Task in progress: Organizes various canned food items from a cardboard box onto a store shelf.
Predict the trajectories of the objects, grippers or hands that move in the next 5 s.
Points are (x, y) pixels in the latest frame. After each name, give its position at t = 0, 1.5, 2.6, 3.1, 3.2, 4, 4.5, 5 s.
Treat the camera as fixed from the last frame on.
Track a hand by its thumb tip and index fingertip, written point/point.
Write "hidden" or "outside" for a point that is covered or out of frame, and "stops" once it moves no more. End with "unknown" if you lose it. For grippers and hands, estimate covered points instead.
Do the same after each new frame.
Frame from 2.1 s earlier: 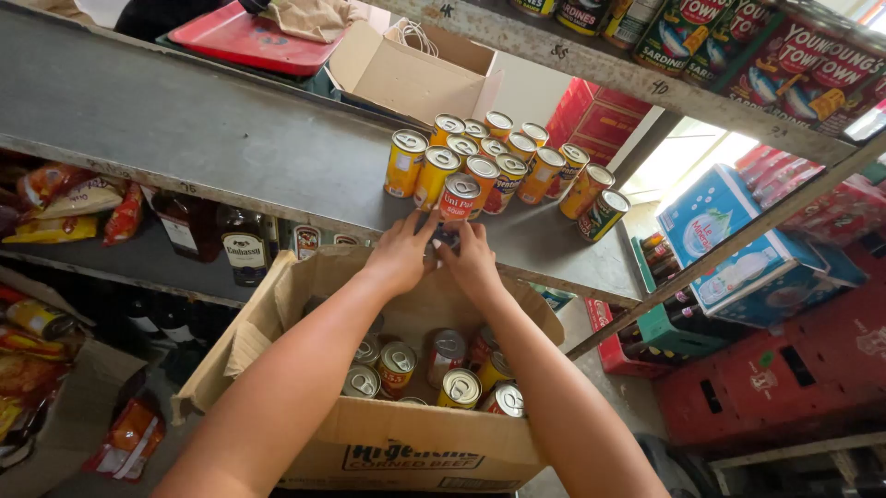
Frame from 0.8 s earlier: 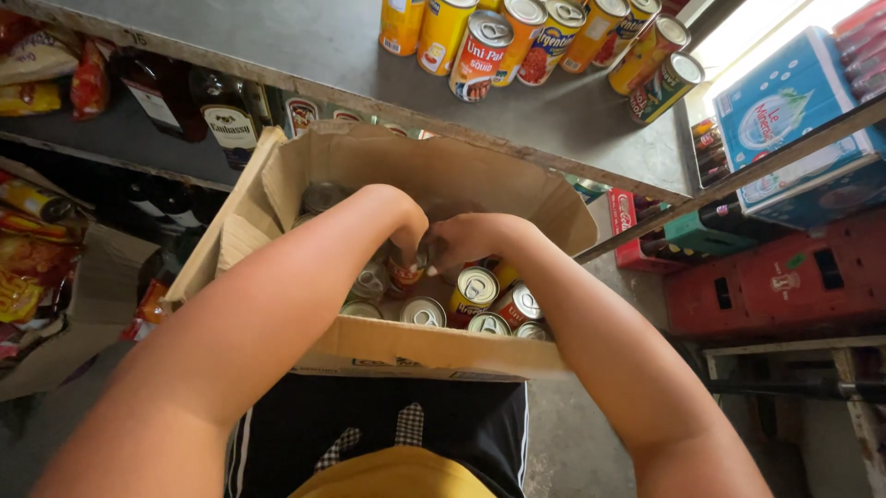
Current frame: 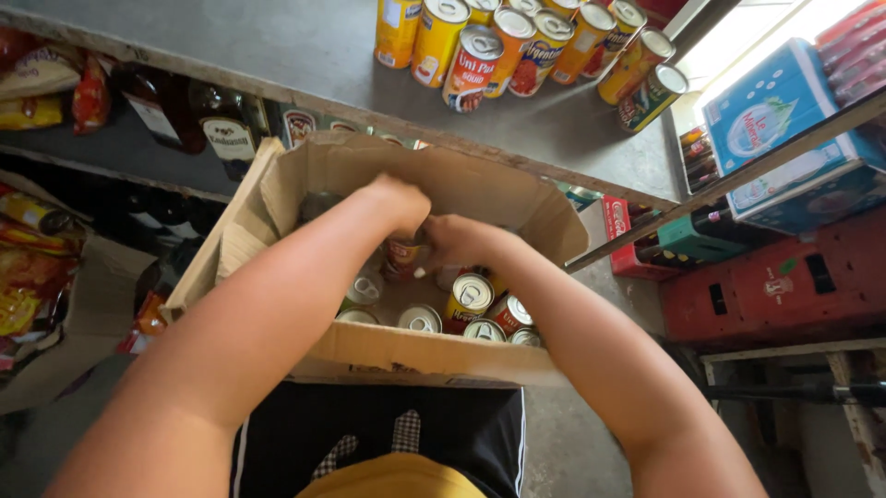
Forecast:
yellow and red 555 can: (403, 256) (477, 96) (478, 104) (482, 81) (481, 79) (473, 66) (456, 60) (434, 63)
left hand: (405, 232)/(408, 219) (484, 159)/(454, 101) (456, 151)/(452, 91) (464, 134)/(440, 84) (463, 131)/(438, 92) (454, 141)/(445, 109) (456, 133)/(456, 93) (453, 142)/(452, 86)
right hand: (421, 278)/(413, 240) (486, 100)/(532, 47) (450, 145)/(478, 119) (467, 122)/(509, 104) (470, 125)/(507, 112) (463, 131)/(481, 114) (462, 135)/(472, 98) (460, 145)/(474, 96)

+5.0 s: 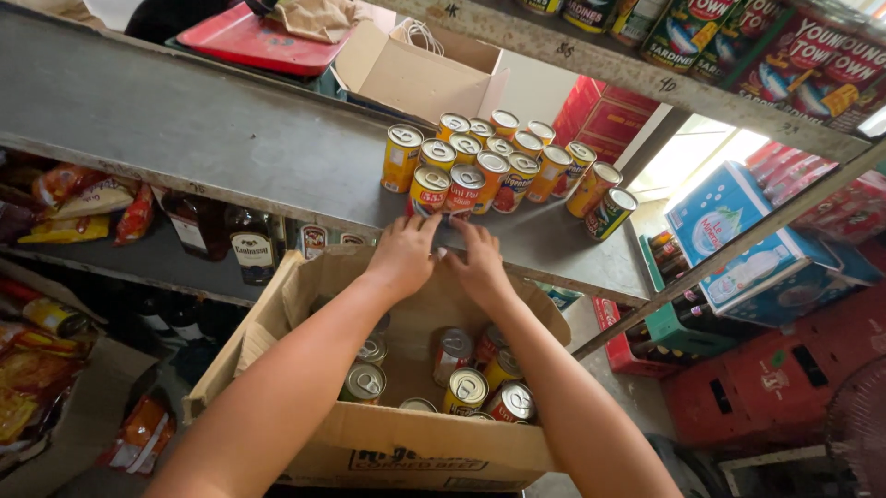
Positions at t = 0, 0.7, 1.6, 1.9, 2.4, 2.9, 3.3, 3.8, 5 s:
yellow Argentina can: (464, 391) (464, 391) (426, 370) (436, 286) (455, 236) (449, 229) (447, 221) (456, 209) (459, 209)
left hand: (439, 253)/(437, 211) (412, 405)/(412, 383) (405, 385)/(411, 363) (433, 311)/(443, 269) (455, 277)/(437, 238) (442, 261)/(429, 234) (438, 256)/(428, 220) (438, 252)/(433, 225) (443, 275)/(445, 231)
right hand: (445, 254)/(454, 217) (433, 394)/(425, 381) (444, 383)/(438, 341) (435, 304)/(443, 261) (456, 249)/(490, 201) (437, 259)/(458, 233) (439, 250)/(462, 241) (445, 237)/(469, 232) (455, 255)/(465, 236)

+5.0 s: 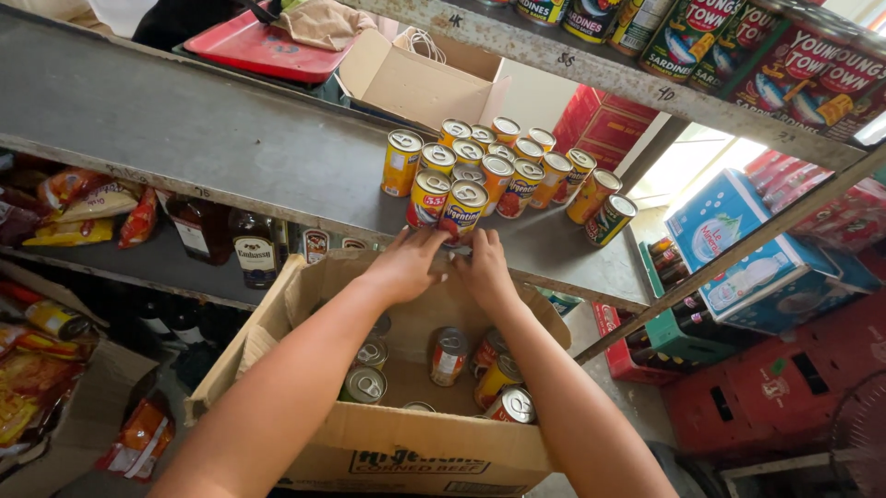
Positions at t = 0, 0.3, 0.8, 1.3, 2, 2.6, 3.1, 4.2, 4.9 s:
green 555 can: (363, 386) (363, 386) (363, 386) (363, 386) (349, 388) (394, 336) (426, 238) (442, 233) (440, 221)
left hand: (445, 277)/(447, 234) (433, 275)/(428, 255) (343, 343)/(333, 337) (337, 374)/(329, 365) (341, 375)/(339, 361) (366, 369)/(393, 345) (436, 272)/(413, 229) (429, 263)/(420, 224) (426, 262)/(419, 240)
right hand: (456, 257)/(467, 239) (456, 257)/(462, 234) (378, 341)/(382, 299) (372, 385)/(360, 341) (384, 389)/(398, 396) (429, 321)/(440, 318) (478, 229)/(464, 236) (437, 263)/(455, 239) (430, 251)/(452, 251)

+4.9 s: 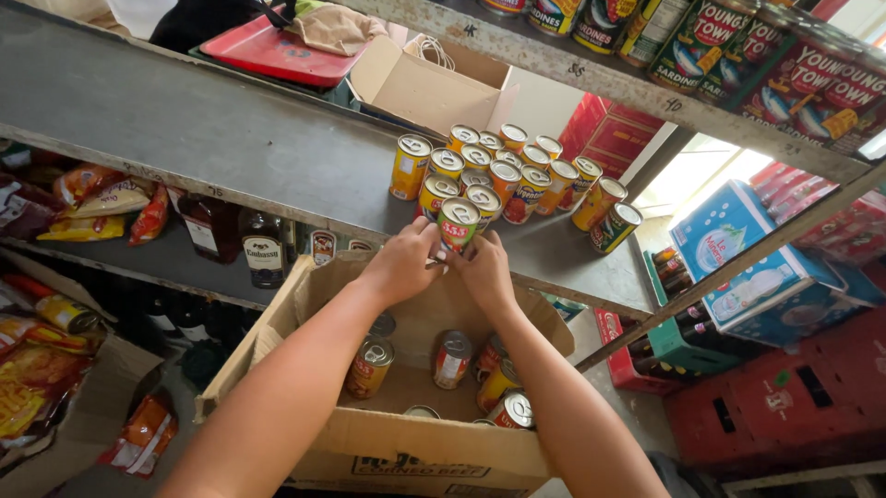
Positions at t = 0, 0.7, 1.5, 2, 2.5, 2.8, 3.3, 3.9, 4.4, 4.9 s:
red and white Uni Pak can: (382, 325) (382, 325) hidden hidden (394, 354) (396, 349) (412, 347) (460, 264) (483, 237) (477, 237)
left hand: (442, 265)/(435, 244) (446, 285)/(455, 240) (404, 336)/(402, 331) (396, 354)/(389, 343) (388, 348)/(388, 344) (392, 353)/(392, 347) (392, 356)/(403, 329) (449, 303)/(444, 263) (466, 271)/(460, 227) (455, 275)/(450, 234)
right hand: (444, 255)/(465, 255) (478, 247)/(480, 245) (425, 308)/(418, 295) (403, 378)/(400, 338) (396, 382)/(384, 346) (410, 367)/(411, 336) (414, 370)/(416, 332) (478, 258)/(490, 239) (465, 256)/(485, 227) (457, 261)/(477, 237)

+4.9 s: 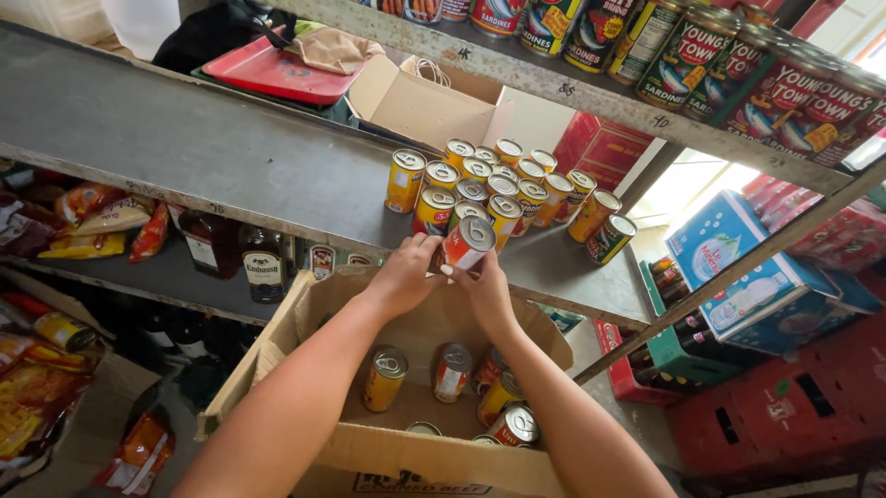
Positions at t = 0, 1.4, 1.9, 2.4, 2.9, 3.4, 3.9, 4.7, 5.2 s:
red and white Uni Pak can: (467, 243) (451, 234) (434, 225) (423, 240) stops
yellow label can: (383, 379) (383, 379) (383, 379) (383, 379) (372, 388) (369, 398) (408, 354) (465, 248) (454, 252)
left hand: (446, 280)/(441, 241) (445, 278)/(446, 257) (429, 279)/(424, 237) (433, 283)/(433, 284) (371, 381)/(372, 364) (357, 396)/(355, 387) (388, 379)/(400, 322) (455, 287)/(447, 253) (447, 283)/(437, 246)
right hand: (448, 267)/(468, 244) (453, 264)/(456, 262) (440, 280)/(456, 233) (444, 282)/(449, 260) (404, 376)/(396, 362) (389, 402)/(381, 358) (415, 355)/(421, 321) (456, 274)/(473, 250) (450, 274)/(465, 249)

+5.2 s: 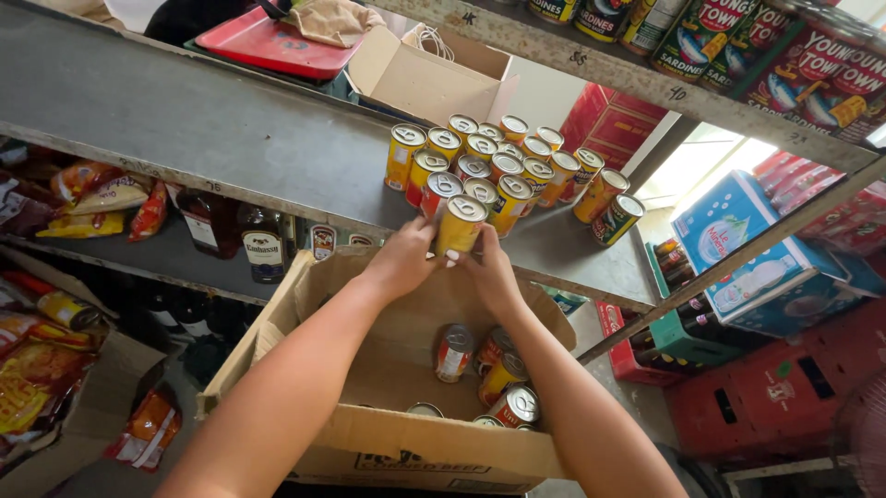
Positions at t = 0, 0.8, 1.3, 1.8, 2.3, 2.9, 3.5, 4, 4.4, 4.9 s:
yellow label can: (458, 228) (459, 221) (461, 217) (461, 213) (459, 216) (448, 206) (439, 223) stops
red and white Uni Pak can: (453, 353) (453, 353) (453, 353) (453, 353) (453, 353) (453, 353) (453, 353) (442, 365) (442, 358) (476, 261)
left hand: (451, 260)/(440, 222) (445, 251)/(441, 233) (446, 253)/(442, 234) (455, 252)/(454, 231) (452, 266)/(448, 232) (447, 277)/(443, 232) (456, 292)/(454, 285) (425, 362)/(423, 357) (444, 358)/(434, 346) (465, 302)/(461, 258)
right hand: (454, 252)/(469, 226) (453, 253)/(470, 252) (452, 260)/(460, 245) (455, 259)/(466, 240) (452, 269)/(460, 244) (451, 271)/(458, 231) (466, 301)/(468, 293) (451, 366)/(469, 349) (451, 371)/(455, 357) (473, 265)/(501, 239)

